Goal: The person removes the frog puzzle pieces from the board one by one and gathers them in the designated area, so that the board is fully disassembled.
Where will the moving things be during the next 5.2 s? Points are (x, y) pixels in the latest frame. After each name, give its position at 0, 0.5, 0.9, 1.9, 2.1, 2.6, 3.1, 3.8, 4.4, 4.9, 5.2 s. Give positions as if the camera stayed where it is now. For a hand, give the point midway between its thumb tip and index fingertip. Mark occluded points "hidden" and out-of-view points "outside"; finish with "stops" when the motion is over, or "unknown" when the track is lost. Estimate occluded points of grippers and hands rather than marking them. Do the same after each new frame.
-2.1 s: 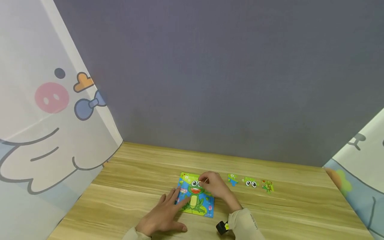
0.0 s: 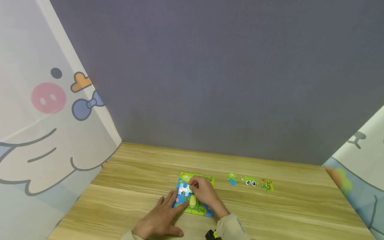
blue puzzle piece with pink lotus: (184, 189) (183, 188) (185, 189) (218, 188) (224, 189) (231, 191) stops
right hand: (188, 190) (187, 189) (189, 188) (224, 188) (230, 189) (237, 192) (238, 193) (240, 192) (233, 188) (221, 185) (208, 186)

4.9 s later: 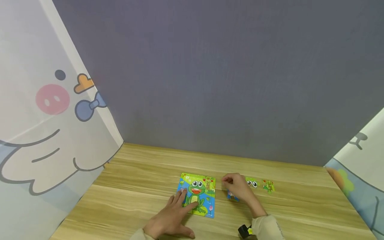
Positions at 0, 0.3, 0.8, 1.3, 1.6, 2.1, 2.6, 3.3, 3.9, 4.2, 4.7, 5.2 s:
frog mouth puzzle piece: (196, 192) (196, 192) (196, 192) (196, 192) (196, 191) (196, 192) (196, 191) (196, 190) (195, 191) (200, 188) (213, 187) (227, 188)
right hand: (222, 186) (209, 186) (197, 192) (195, 196) (195, 197) (196, 197) (196, 197) (196, 195) (198, 190) (203, 188) (218, 186) (231, 187)

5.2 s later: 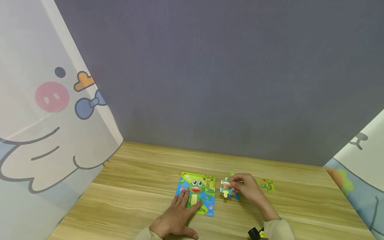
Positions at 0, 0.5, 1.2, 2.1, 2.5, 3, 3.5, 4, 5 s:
frog mouth puzzle piece: (227, 187) (241, 191) (255, 198) stops
right hand: (231, 186) (247, 191) (261, 199) (260, 198) (261, 192) (247, 184) (221, 181) (207, 190) (207, 198)

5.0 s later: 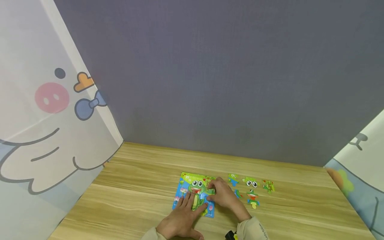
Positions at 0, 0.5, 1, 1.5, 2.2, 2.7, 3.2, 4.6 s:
green and blue pond puzzle piece: (208, 193) (208, 193) (207, 192) (217, 191) (234, 191) (248, 191) (262, 195) (273, 202)
right hand: (207, 199) (208, 194) (209, 193) (220, 188) (239, 189) (255, 191) (271, 196) (280, 201)

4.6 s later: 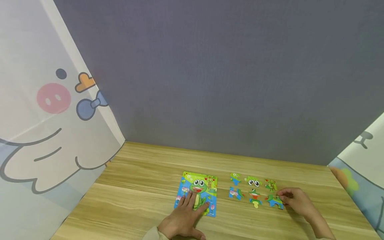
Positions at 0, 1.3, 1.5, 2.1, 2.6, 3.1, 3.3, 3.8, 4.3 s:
right hand: (283, 200) (256, 186) (234, 186) (194, 197) (186, 205) (186, 206) (186, 206) (186, 204) (188, 201)

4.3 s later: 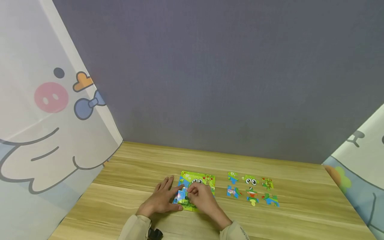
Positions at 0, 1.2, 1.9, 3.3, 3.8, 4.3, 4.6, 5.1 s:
corner puzzle piece with lotus bud: (182, 197) (223, 200) (232, 208) stops
right hand: (186, 199) (229, 203) (239, 212) (231, 201) (207, 195) (196, 203) (194, 207) (195, 208)

